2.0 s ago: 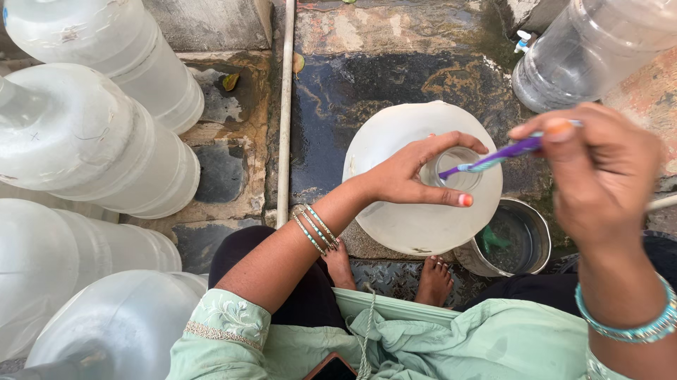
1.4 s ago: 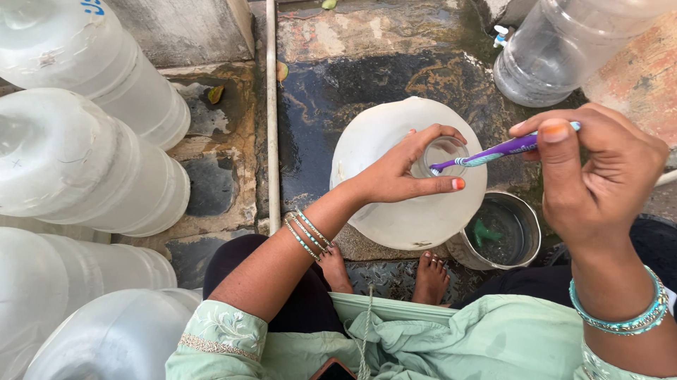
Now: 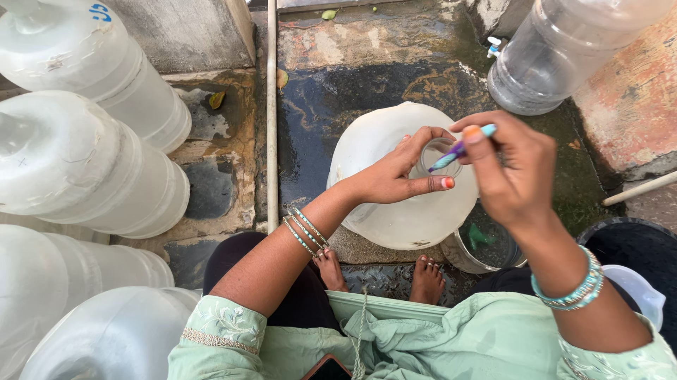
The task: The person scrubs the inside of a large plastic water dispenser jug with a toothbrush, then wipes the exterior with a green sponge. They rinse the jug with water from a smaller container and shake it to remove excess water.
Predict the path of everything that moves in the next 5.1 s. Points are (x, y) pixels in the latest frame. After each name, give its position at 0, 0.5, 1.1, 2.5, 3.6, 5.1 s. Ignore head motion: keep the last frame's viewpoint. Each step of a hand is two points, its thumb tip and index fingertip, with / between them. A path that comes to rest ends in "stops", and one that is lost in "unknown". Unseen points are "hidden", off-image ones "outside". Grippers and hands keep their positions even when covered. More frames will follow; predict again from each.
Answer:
purple and teal toothbrush: (458, 150) (442, 155) (470, 145) (514, 149) (509, 134) (443, 147)
right hand: (470, 128)/(458, 129) (444, 137)/(437, 142) (489, 116)/(474, 129) (552, 125)/(530, 130) (568, 102)/(538, 123) (450, 126)/(443, 136)

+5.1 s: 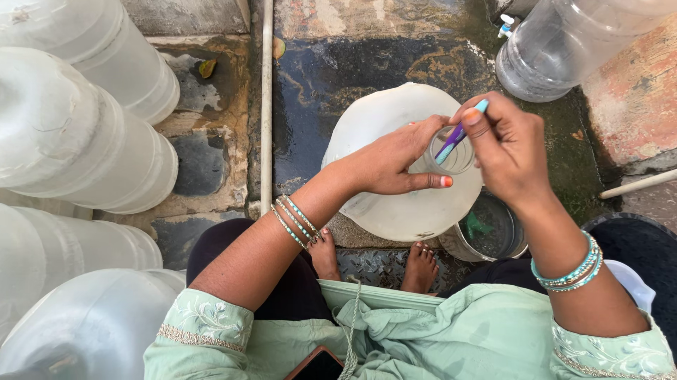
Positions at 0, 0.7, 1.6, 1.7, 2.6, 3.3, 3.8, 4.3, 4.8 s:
large translucent plastic water jug: (402, 161) (405, 161) (408, 163) (407, 162) (405, 164) (405, 163) (401, 170) (410, 171) (411, 173)
purple and teal toothbrush: (457, 135) (480, 137) (503, 145) (474, 141) (482, 144) (454, 150) (445, 153) (481, 152) (453, 163)
left hand: (450, 187)/(454, 121) (452, 188)/(454, 128) (404, 204)/(458, 116) (398, 203)/(454, 116) (409, 186)/(449, 127) (439, 182)/(442, 132) (421, 195)/(441, 129) (429, 199)/(454, 139) (435, 204)/(464, 138)
right hand: (467, 112)/(457, 123) (505, 118)/(491, 134) (545, 122)/(519, 140) (499, 118)/(487, 137) (524, 116)/(506, 140) (461, 125)/(457, 146) (453, 122)/(445, 139) (513, 127)/(497, 138) (447, 147)/(458, 148)

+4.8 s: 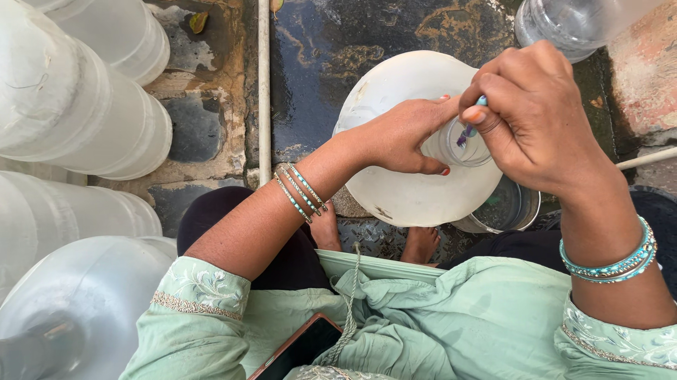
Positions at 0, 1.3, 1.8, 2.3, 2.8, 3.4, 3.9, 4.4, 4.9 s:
purple and teal toothbrush: (470, 127) (464, 102) (465, 111) (470, 111) (534, 106) (513, 110) (556, 129) (556, 119) (497, 103)
left hand: (443, 173)/(480, 100) (356, 180)/(444, 73) (406, 154)/(439, 89) (382, 174)/(440, 94) (412, 164)/(447, 105) (429, 164)/(438, 96) (442, 169)/(442, 101) (411, 173)/(447, 101) (396, 180)/(446, 93)
right hand: (464, 108)/(476, 110) (511, 64)/(490, 78) (507, 69)/(487, 84) (503, 69)/(489, 94) (605, 75)/(577, 95) (576, 83)/(555, 93) (646, 103)/(600, 115) (631, 72)/(582, 102) (561, 55)/(540, 70)

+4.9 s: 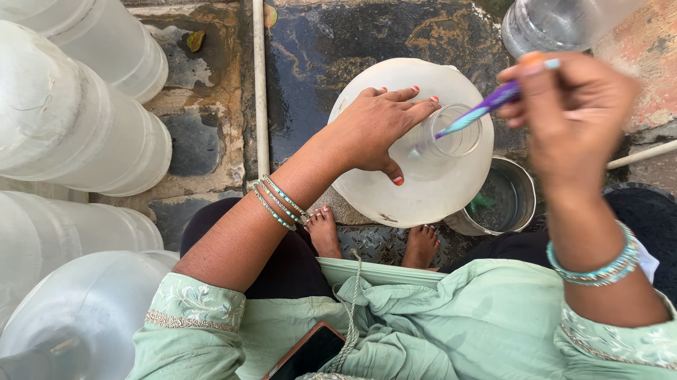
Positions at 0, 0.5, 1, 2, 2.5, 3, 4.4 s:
large translucent plastic water jug: (411, 142) (411, 142) (413, 141) (415, 146) (414, 144) (407, 135) (401, 151)
purple and teal toothbrush: (482, 109) (460, 114) (464, 114) (483, 127) (523, 116) (462, 115) (458, 136)
left hand: (392, 185)/(436, 100) (391, 185)/(436, 98) (396, 184)/(439, 99) (439, 180)/(440, 111) (436, 174)/(445, 103) (448, 156)/(440, 86) (394, 177)/(445, 112)
right hand: (538, 62)/(521, 76) (507, 68)/(493, 84) (514, 75)/(499, 91) (519, 93)/(502, 120) (581, 75)/(549, 102) (478, 80)/(468, 103) (464, 98)/(464, 115)

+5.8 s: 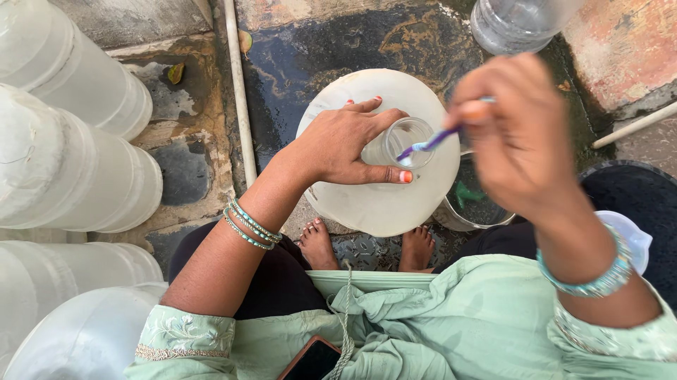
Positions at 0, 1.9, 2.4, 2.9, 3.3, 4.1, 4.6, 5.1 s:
large translucent plastic water jug: (378, 153) hidden (359, 107) (362, 111) (363, 114) (331, 119) stops
purple and teal toothbrush: (440, 137) (476, 160) (466, 169) stops
green sponge scouring pad: (468, 194) (468, 194) (466, 168) (497, 156) (481, 98) (346, 118) (341, 98) (333, 130)
right hand: (471, 109)/(469, 131) (469, 173)/(487, 175) (465, 149)/(464, 156) (524, 135)/(498, 137) (501, 61)/(482, 95) (372, 129)/(378, 104) (376, 127)/(370, 116) (335, 144)/(350, 99)

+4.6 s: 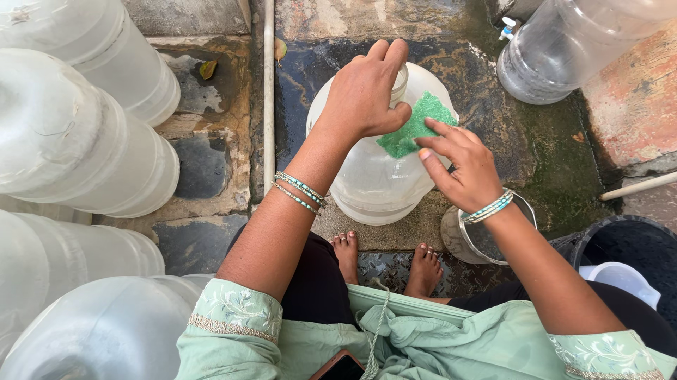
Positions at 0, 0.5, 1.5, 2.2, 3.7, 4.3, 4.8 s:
large translucent plastic water jug: (381, 139) (379, 139) (355, 136) (346, 130) (368, 122) (362, 120) (342, 122)
green sponge scouring pad: (417, 125) (394, 152) (405, 97) (397, 143) (409, 145) (382, 164) (402, 117)
left hand: (400, 103)/(397, 59) (409, 80)/(393, 62) (332, 61)/(333, 62) (318, 51)/(317, 52) (359, 40)/(350, 38) (345, 39)/(338, 37) (314, 50)/(309, 48)
right hand: (425, 154)/(418, 142) (377, 163)/(398, 122) (405, 101)/(401, 75) (421, 137)/(408, 105) (375, 192)/(422, 142) (344, 203)/(386, 155) (424, 115)/(406, 88)

